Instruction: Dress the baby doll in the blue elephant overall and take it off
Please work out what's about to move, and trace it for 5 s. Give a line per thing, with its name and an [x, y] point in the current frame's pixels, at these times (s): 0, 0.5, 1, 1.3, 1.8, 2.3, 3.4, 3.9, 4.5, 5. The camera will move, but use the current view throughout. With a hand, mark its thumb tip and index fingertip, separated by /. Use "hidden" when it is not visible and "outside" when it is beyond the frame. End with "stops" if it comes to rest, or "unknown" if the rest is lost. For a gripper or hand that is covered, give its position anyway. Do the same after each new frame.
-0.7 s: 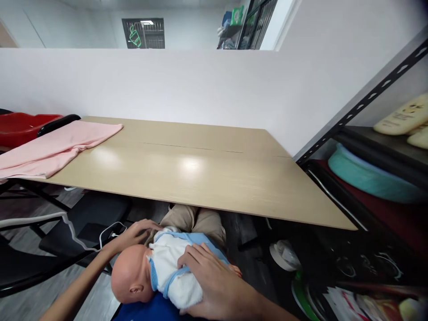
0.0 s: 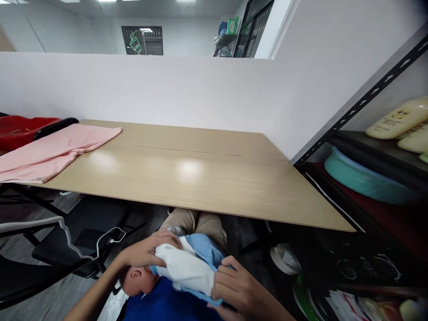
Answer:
baby doll in white clothes: [182, 259] [176, 257] [179, 263] [175, 268] [178, 273] stops
blue elephant overall: [206, 254] [205, 252] [214, 267] [212, 269] [211, 267] [214, 272] [218, 277] [236, 270] [243, 277] [247, 281]
left hand: [171, 278]/[182, 258] [165, 260]/[172, 250] [172, 229]/[172, 235] [169, 231]/[158, 236] [173, 243]/[166, 245] [169, 240]/[162, 244] stops
right hand: [212, 307]/[202, 306] [218, 274]/[221, 284] [189, 235]/[184, 232] [170, 239]/[176, 237] [174, 222]/[178, 224] [206, 232]/[211, 237] [229, 267]/[230, 272] [250, 255]/[256, 262] [258, 263]/[262, 270] [263, 267]/[267, 274]

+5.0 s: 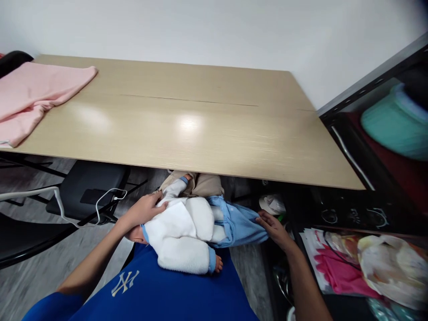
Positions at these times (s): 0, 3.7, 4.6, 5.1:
baby doll in white clothes: [177, 225] [203, 139] [201, 116] [201, 114]
blue elephant overall: [237, 224] [210, 178] stops
right hand: [256, 217]/[257, 219] [219, 139]/[217, 132] [221, 114]/[216, 124] [225, 114]/[231, 107]

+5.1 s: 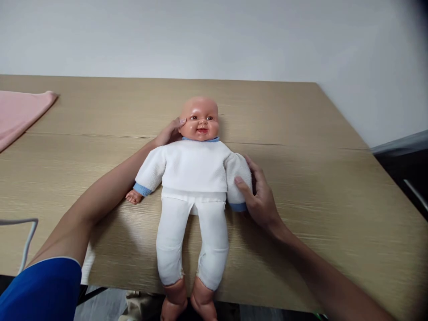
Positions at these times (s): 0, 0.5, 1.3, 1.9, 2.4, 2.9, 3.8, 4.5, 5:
left hand: [188, 116]/[201, 119] [185, 115]/[190, 109] [187, 115]/[193, 115] [190, 115]/[197, 116] [185, 114]/[187, 118] [217, 236]/[212, 210] outside outside outside
right hand: [235, 177]/[242, 156] [231, 180]/[238, 158] [231, 180]/[236, 158] [231, 179]/[235, 159] [231, 179]/[236, 158] [220, 247]/[220, 218] [217, 319]/[221, 316] [234, 291]/[234, 275] outside

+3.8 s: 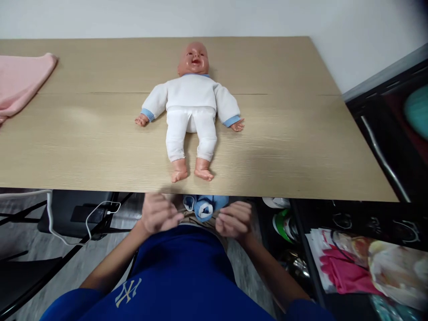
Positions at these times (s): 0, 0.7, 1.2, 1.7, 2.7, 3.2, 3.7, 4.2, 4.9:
blue elephant overall: [205, 207] [199, 218] [198, 245] [197, 235] [191, 205] [192, 195] [185, 189] [189, 179] [187, 172]
left hand: [181, 215]/[176, 210] [169, 232]/[170, 229] [201, 234]/[213, 210] [192, 211]/[192, 195] [176, 186]/[179, 183] [171, 186]/[172, 187] [164, 185]/[167, 188] [171, 173]/[168, 169] [170, 170]/[165, 152]
right hand: [209, 214]/[212, 211] [222, 204]/[223, 199] [208, 233]/[208, 230] unknown

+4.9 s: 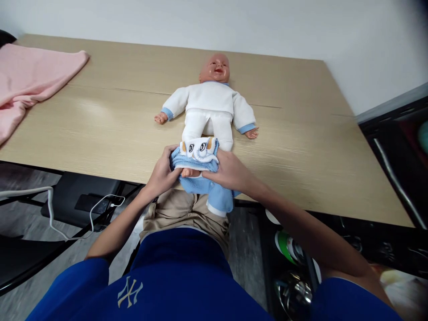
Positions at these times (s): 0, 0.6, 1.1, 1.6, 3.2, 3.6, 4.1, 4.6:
blue elephant overall: [203, 169] [204, 155] [213, 158] [225, 154] [219, 154] [225, 157] [222, 173] [222, 169]
left hand: [184, 166]/[181, 149] [181, 148]/[177, 141] [214, 152]/[209, 139] [216, 155]/[222, 148] [219, 153]/[226, 154] [228, 160]/[230, 157] [213, 170]/[226, 156] [220, 164]/[233, 152]
right hand: [199, 170]/[198, 158] [218, 147]/[214, 141] [221, 146]/[214, 140] [229, 139]/[229, 141] [229, 162]/[225, 165] [236, 153]/[238, 148] [237, 176]/[238, 175] [235, 172]/[234, 167]

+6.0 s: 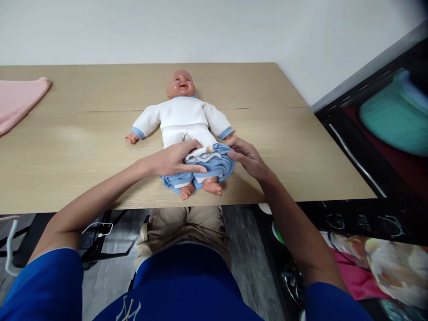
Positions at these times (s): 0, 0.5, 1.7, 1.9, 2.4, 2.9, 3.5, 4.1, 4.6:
baby doll in white clothes: [184, 122] [184, 122] [184, 122] [184, 122] [184, 122] [184, 122] [184, 122] [184, 122] [191, 130]
blue elephant overall: [203, 167] [191, 162] [190, 152] [187, 147] [187, 144] [189, 142] [189, 139] [187, 140] [184, 139]
left hand: [206, 174]/[199, 157] [171, 157]/[168, 152] [168, 136]/[163, 141] [164, 125]/[159, 131] [167, 123]/[161, 127] [166, 125]/[160, 132] [162, 115]/[161, 125] [159, 112]/[159, 120] [158, 119]/[158, 121]
right hand: [224, 154]/[223, 155] [210, 144]/[213, 141] [205, 130]/[205, 136] [206, 123]/[207, 129] [204, 123]/[211, 129] [210, 123]/[211, 130] [210, 118]/[215, 126] [210, 109]/[211, 106] [149, 124]/[145, 125]

